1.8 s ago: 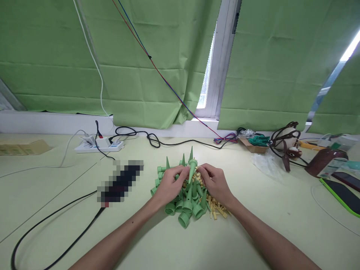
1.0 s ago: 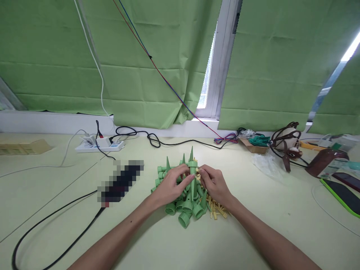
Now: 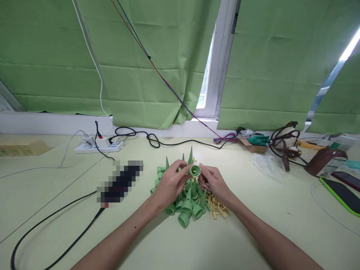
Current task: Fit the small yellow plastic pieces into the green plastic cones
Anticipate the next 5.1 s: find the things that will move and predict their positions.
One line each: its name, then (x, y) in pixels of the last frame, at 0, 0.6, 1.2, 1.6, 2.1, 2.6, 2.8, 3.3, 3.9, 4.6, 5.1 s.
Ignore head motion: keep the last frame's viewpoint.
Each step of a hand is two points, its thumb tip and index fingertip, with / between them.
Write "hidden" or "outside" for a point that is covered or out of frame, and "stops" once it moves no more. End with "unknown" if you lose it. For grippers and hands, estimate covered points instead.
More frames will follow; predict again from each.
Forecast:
green plastic cone: (195, 171) (192, 168) (193, 164) (194, 167) (192, 166) (191, 162) (192, 162) (192, 163) (190, 162) (191, 170) (190, 172)
small yellow plastic piece: hidden hidden (197, 173) (197, 172) (194, 173) (195, 172) (195, 173) (194, 173) (194, 171) (193, 176) (192, 180)
left hand: (189, 174)/(196, 170) (188, 166)/(189, 176) (194, 174)/(198, 168) (193, 175)/(200, 166) (191, 173)/(195, 162) (192, 173)/(195, 157) (191, 173)/(194, 156) (192, 172)/(194, 157) (191, 170)/(193, 160) (192, 176)/(191, 177) (192, 177)/(188, 183)
right hand: (200, 164)/(204, 180) (200, 165)/(202, 177) (198, 170)/(201, 183) (199, 169)/(203, 183) (196, 171)/(200, 183) (192, 176)/(201, 184) (191, 178)/(199, 184) (191, 177)/(198, 183) (193, 173)/(198, 181) (202, 169)/(200, 171) (201, 175)/(194, 174)

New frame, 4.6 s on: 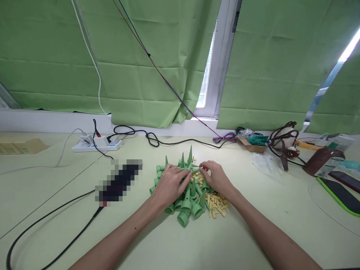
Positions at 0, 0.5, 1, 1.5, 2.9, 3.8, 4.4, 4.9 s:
small yellow plastic piece: (192, 176) (192, 180) (191, 181) (191, 181) (191, 180) (191, 181) (192, 181) (189, 169)
left hand: (191, 175)/(191, 176) (192, 176)/(187, 183) (189, 172)/(188, 177) (189, 171)/(188, 178) (191, 175)/(193, 176) (190, 179)/(190, 177) (190, 179)/(191, 175) (186, 167)/(186, 161)
right hand: (201, 168)/(199, 170) (200, 175)/(194, 174) (201, 176)/(194, 179) (199, 177)/(193, 178) (194, 171)/(194, 169) (197, 167)/(196, 171) (198, 166)/(197, 171) (199, 165)/(199, 169)

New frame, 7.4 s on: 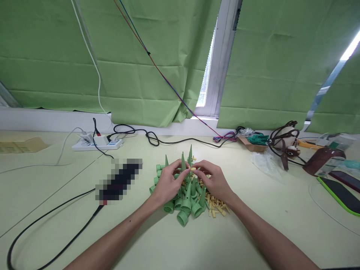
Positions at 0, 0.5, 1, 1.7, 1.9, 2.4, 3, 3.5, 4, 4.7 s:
green plastic cone: (183, 165) (183, 171) (184, 173) (186, 175) stops
left hand: (191, 168)/(191, 170) (187, 173)/(192, 170) (185, 174)/(193, 170) (184, 175)/(195, 170) (184, 175)/(195, 169) (187, 176)/(195, 172) (187, 176)/(195, 173) (189, 175)/(194, 170) stops
right hand: (195, 170)/(191, 170) (195, 170)/(192, 170) (195, 170)/(192, 170) (196, 170)/(193, 170) (196, 169)/(193, 170) (196, 170)/(193, 171) (197, 170)/(193, 172) (196, 170)/(193, 171) (196, 170)/(193, 170) (198, 165)/(201, 180)

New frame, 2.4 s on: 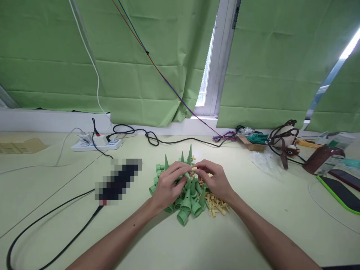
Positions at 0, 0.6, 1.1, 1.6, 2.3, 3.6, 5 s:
right hand: (196, 170)/(193, 171) (196, 170)/(193, 172) (196, 169)/(193, 170) (196, 170)/(192, 170) (198, 165)/(201, 179) (196, 167)/(197, 177) (197, 169)/(196, 175)

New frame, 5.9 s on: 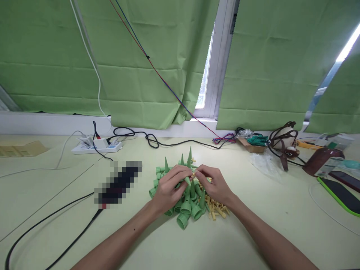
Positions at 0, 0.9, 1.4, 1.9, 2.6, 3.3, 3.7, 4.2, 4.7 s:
right hand: (196, 172)/(194, 179) (196, 172)/(195, 182) (195, 172)/(191, 174) (196, 172)/(193, 177) (197, 172)/(194, 179) (197, 172)/(196, 180) (196, 171)/(197, 181) (197, 169)/(204, 181) (195, 171)/(198, 181)

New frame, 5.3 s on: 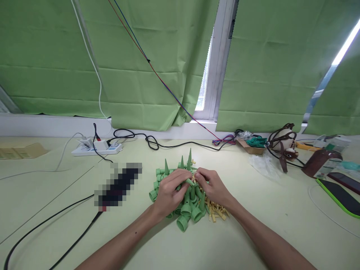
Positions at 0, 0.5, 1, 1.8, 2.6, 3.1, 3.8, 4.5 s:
green plastic cone: (188, 181) (188, 181) (186, 177) (188, 175) (202, 166) (200, 160) (195, 163) (195, 163)
left hand: (188, 181)/(196, 179) (188, 181)/(196, 179) (189, 179)/(193, 176) (186, 176)/(189, 169) (184, 172)/(188, 169) (186, 175)/(187, 179) (189, 178)/(180, 193) (188, 178)/(180, 191)
right hand: (195, 172)/(199, 184) (195, 174)/(202, 184) (195, 170)/(201, 183) (194, 176)/(188, 172) (206, 157)/(205, 160) (201, 149)/(202, 155) (200, 147)/(200, 148) (173, 148)/(178, 154)

